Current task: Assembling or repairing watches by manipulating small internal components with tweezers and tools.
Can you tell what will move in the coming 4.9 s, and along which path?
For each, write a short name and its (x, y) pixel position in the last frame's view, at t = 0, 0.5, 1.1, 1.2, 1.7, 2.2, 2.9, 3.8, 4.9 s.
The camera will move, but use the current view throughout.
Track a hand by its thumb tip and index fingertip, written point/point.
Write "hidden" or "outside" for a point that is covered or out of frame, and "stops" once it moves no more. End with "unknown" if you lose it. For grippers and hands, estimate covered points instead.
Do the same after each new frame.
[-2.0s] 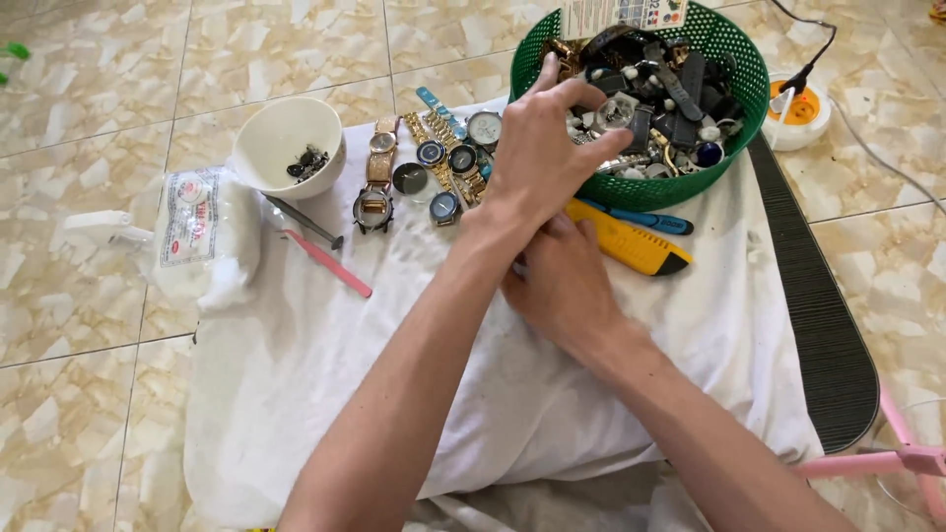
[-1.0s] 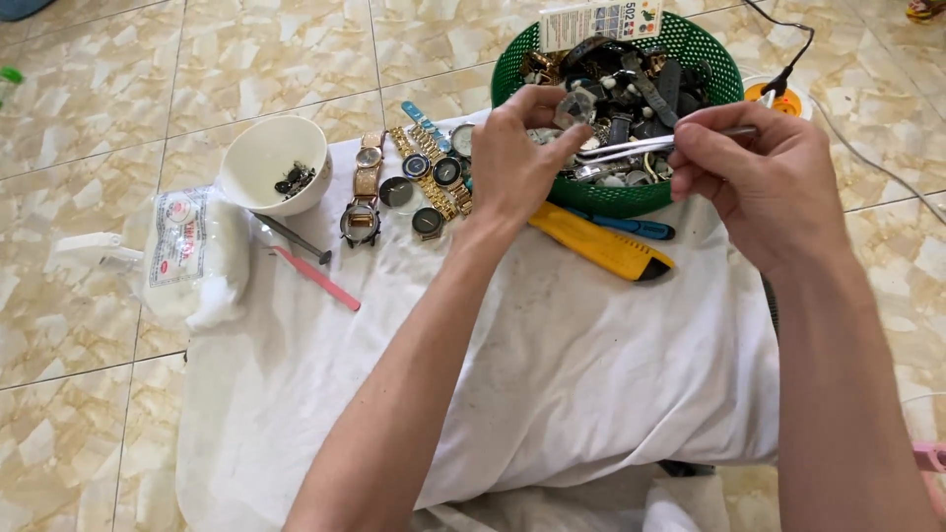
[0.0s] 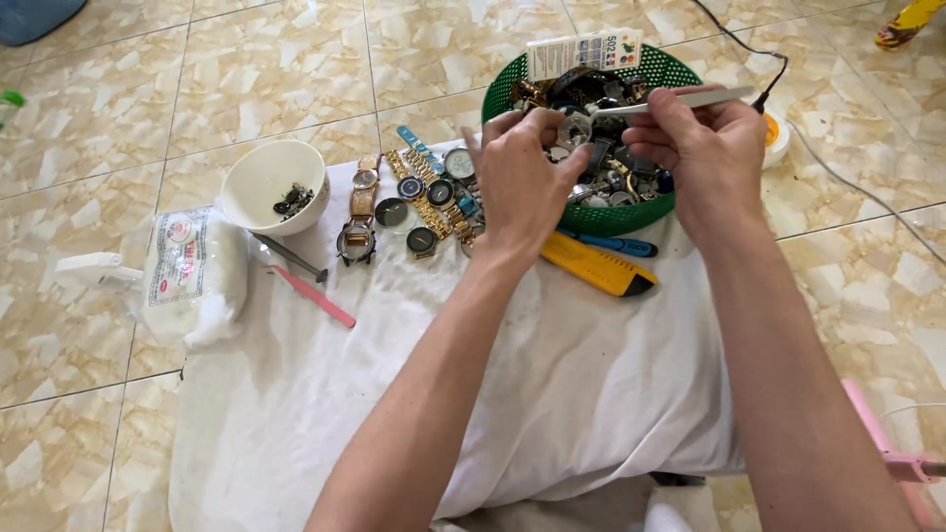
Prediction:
silver tweezers: (673, 103) (663, 108) (657, 108) (657, 107) (649, 109) stops
small watch movement: (575, 129) (589, 143) (586, 143) (586, 143) (581, 141) stops
left hand: (589, 149)/(566, 120) (602, 154)/(578, 140) (597, 156)/(571, 143) (597, 157)/(570, 142) (597, 154)/(568, 147) stops
right hand: (660, 93)/(661, 98) (644, 102)/(640, 111) (638, 103)/(634, 115) (638, 101)/(637, 113) (627, 103)/(633, 111) (627, 105)/(627, 114) (628, 102)/(630, 109) (625, 103)/(621, 119) (634, 98)/(627, 113)

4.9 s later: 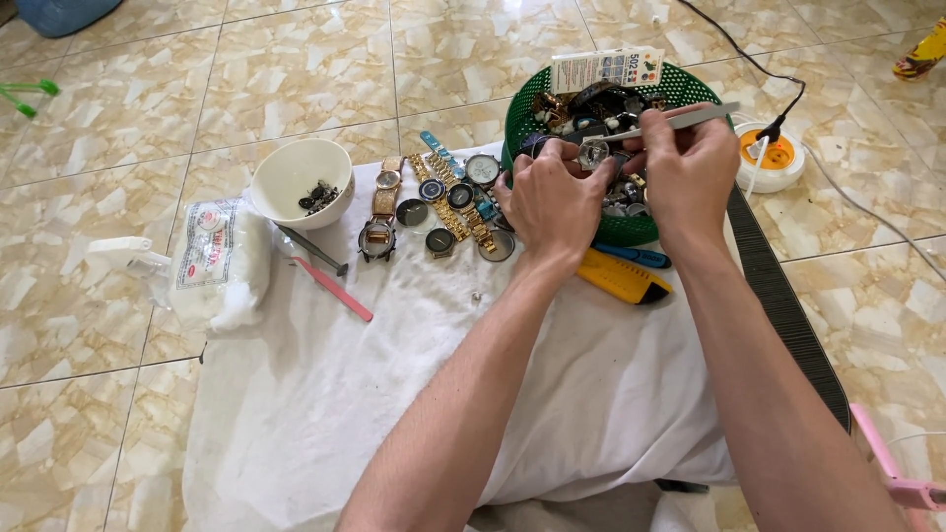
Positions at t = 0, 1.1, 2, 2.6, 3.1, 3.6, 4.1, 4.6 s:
silver tweezers: (664, 124) (650, 166) (649, 163) (651, 158) (679, 132) (709, 156) (708, 160) (590, 182)
left hand: (610, 163)/(580, 155) (608, 169)/(578, 154) (604, 173)/(581, 155) (602, 176)/(583, 157) (602, 176)/(572, 143) (556, 196)/(557, 135) (549, 165)/(548, 167) (504, 164)/(524, 147)
right hand: (653, 113)/(646, 127) (616, 154)/(615, 155) (620, 155)/(618, 153) (626, 150)/(621, 152) (665, 119)/(666, 129) (663, 156)/(686, 170) (686, 143)/(709, 153) (565, 188)/(556, 180)

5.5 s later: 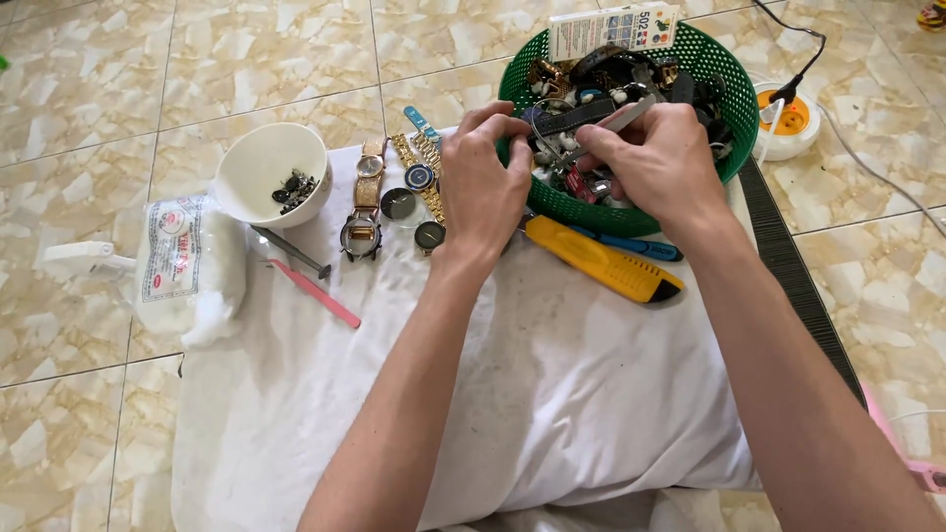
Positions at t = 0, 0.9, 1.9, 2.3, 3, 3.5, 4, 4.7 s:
silver tweezers: (612, 126) (624, 126) (675, 106) (705, 89) (727, 87) (756, 98) (732, 96) (732, 110)
pile of watch straps and parts: (618, 118) (623, 119) (623, 131) (625, 127) (648, 125) (642, 130) stops
left hand: (520, 142)/(528, 131) (525, 154)/(540, 121) (566, 193)/(583, 183) (571, 157)/(577, 122) (650, 199)/(620, 100) (564, 125)/(567, 70) (591, 197)/(609, 107) (615, 159)/(591, 87)
right hand: (587, 134)/(584, 146) (595, 134)/(592, 137) (654, 97)/(655, 121) (691, 75)/(693, 134) (765, 36)/(729, 65) (800, 34)/(749, 81) (769, 50)/(727, 89) (769, 56)/(724, 95)

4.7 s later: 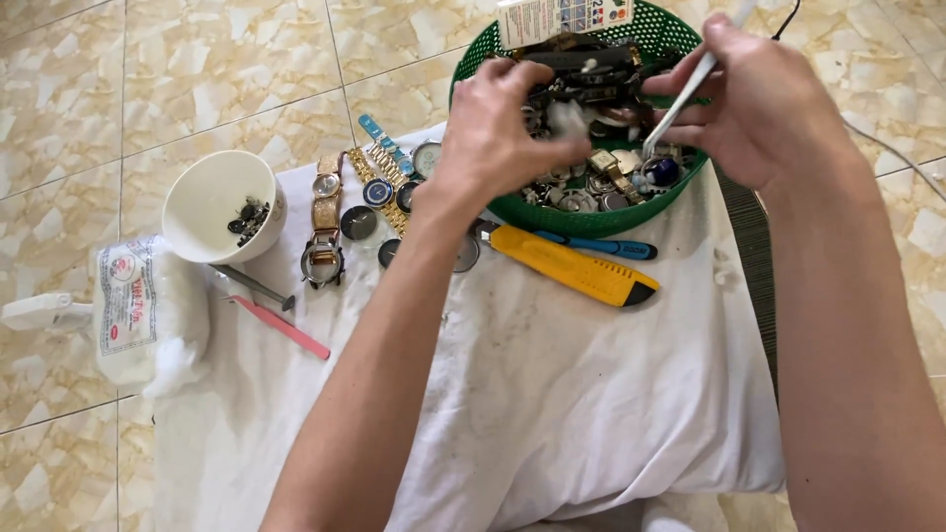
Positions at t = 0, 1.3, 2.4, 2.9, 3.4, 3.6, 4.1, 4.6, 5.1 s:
silver tweezers: (693, 81) (716, 62) (579, 126) (561, 137) (585, 123) (601, 125) (648, 82) (629, 63) (656, 100)
left hand: (575, 145)/(544, 68) (511, 115)/(526, 77) (468, 98)/(500, 56) (453, 92)/(483, 33) (486, 80)/(508, 52) (524, 125)/(533, 72) (623, 168)/(607, 156) (619, 158)/(628, 140) (574, 124)/(541, 140)
right hand: (728, 17)/(682, 66) (780, 7)/(715, 45) (560, 84)/(568, 163) (539, 101)/(536, 162) (567, 77)/(559, 153) (587, 71)/(576, 151) (664, 4)/(633, 89) (622, 52)/(628, 101) (659, 31)/(633, 114)

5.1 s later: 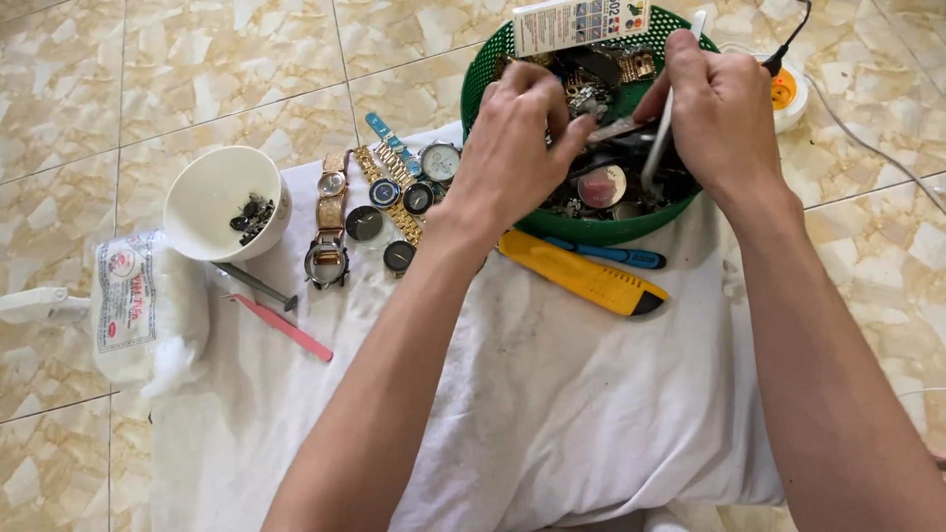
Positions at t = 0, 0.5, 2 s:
silver tweezers: (670, 106) hidden (660, 67)
left hand: (586, 127)/(552, 143) (584, 120)/(569, 128) (545, 144)/(547, 69)
right hand: (676, 37)/(646, 119) (617, 52)/(594, 92) (667, 16)/(639, 102)

